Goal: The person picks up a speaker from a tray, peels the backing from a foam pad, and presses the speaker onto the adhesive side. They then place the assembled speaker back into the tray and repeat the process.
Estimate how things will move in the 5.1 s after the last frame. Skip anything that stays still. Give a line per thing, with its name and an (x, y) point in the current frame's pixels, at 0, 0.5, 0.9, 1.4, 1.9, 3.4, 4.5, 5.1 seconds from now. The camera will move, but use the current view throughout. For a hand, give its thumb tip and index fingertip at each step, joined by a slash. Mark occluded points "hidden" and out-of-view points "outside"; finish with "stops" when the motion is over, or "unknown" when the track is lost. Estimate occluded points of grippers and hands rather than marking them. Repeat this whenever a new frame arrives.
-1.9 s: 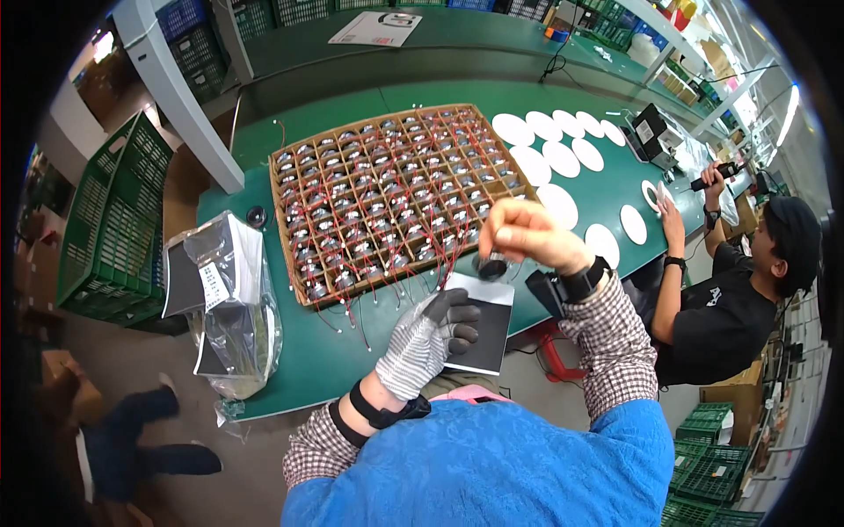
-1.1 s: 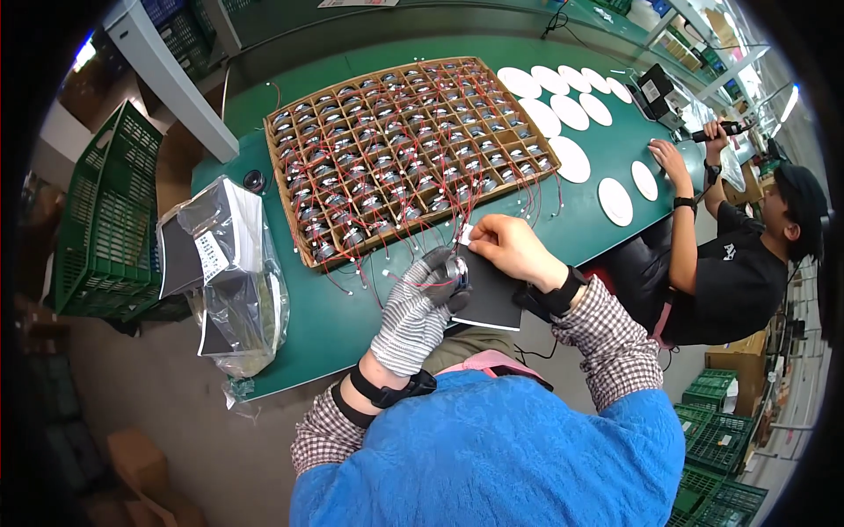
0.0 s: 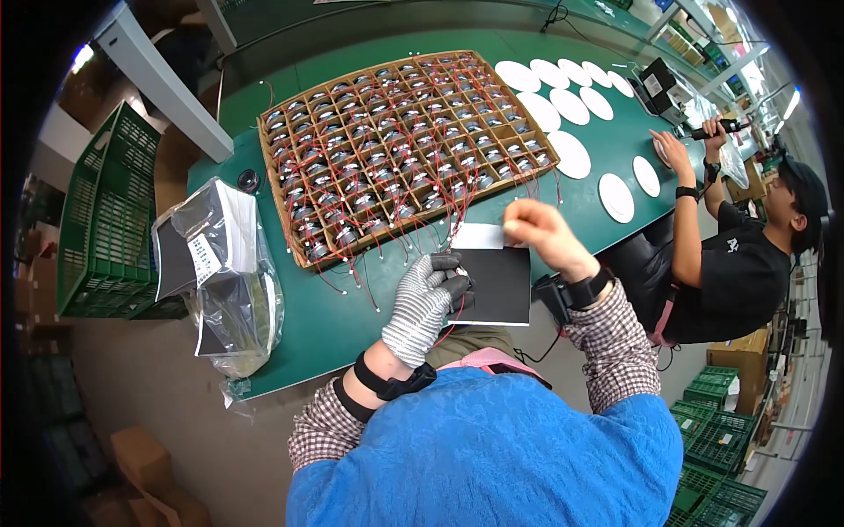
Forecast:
small round black speaker with red wire: (456, 277) (442, 267) (446, 267) (444, 268) (442, 267) (429, 267) (426, 273) (432, 278)
thin black adhesive foam strip: (505, 241) (494, 261) (462, 268) (459, 269) (461, 263) (457, 248) (429, 252) (431, 264)
left hand: (461, 282)/(458, 264) (445, 271)/(439, 256) (445, 276)/(437, 260) (442, 276)/(436, 262) (448, 276)/(436, 256) (406, 268)/(420, 249) (399, 268)/(429, 249) (440, 289)/(442, 258)
right hand: (505, 230)/(505, 232) (510, 248)/(512, 249) (468, 269)/(471, 271) (464, 270)/(469, 272) (475, 260)/(483, 262) (477, 241)/(484, 242) (435, 250)/(430, 244) (435, 301)/(413, 266)

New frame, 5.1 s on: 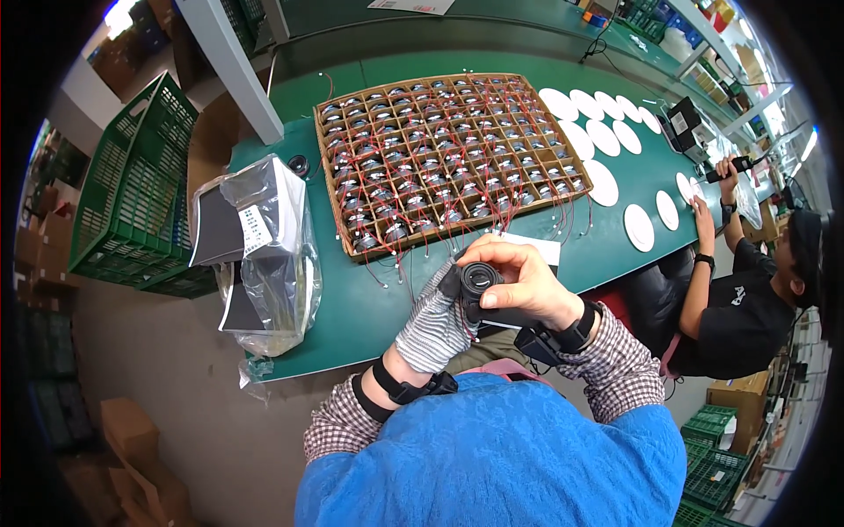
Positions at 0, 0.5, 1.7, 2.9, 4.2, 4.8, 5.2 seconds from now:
small round black speaker with red wire: (479, 279) hidden (550, 150) hidden (546, 157) stops
small round black speaker with red wire: (561, 153) hidden hidden hidden (499, 296) (497, 297) (497, 290)
left hand: (483, 291)/(486, 263) (487, 281)/(484, 259) (524, 269)/(521, 261) (519, 273)/(520, 268) (493, 281)/(503, 276) stops
right hand: (482, 300)/(463, 266) (480, 272)/(463, 244) (559, 159)/(552, 140) (567, 132)/(572, 135) (506, 264)/(507, 256) (501, 260)/(505, 256) (563, 227)/(561, 233)

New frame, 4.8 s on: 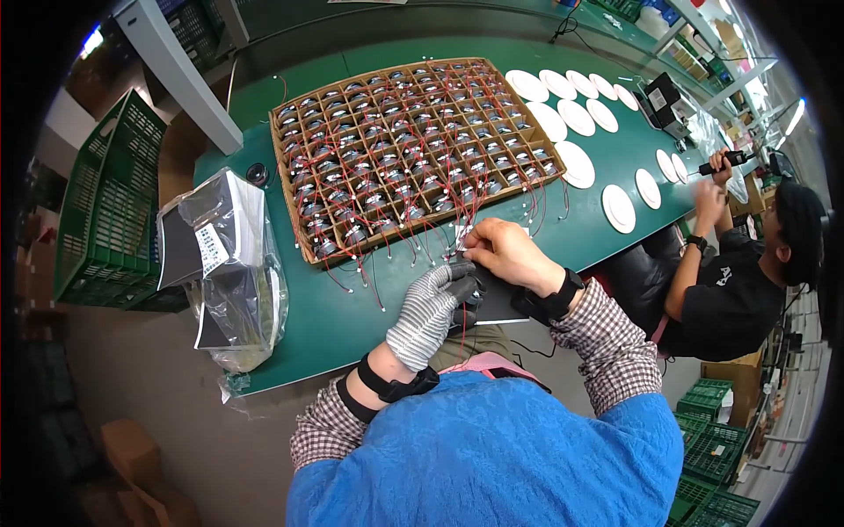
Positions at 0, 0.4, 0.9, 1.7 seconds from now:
thin black adhesive foam strip: hidden (520, 240) (488, 273) (470, 277)
left hand: (469, 284)/(475, 272) (469, 278)/(472, 267) (453, 262)/(468, 259) (449, 264)/(461, 257)
right hand: (472, 253)/(475, 248) (534, 214)/(533, 221) (498, 269)/(502, 270) (476, 279)/(483, 278)

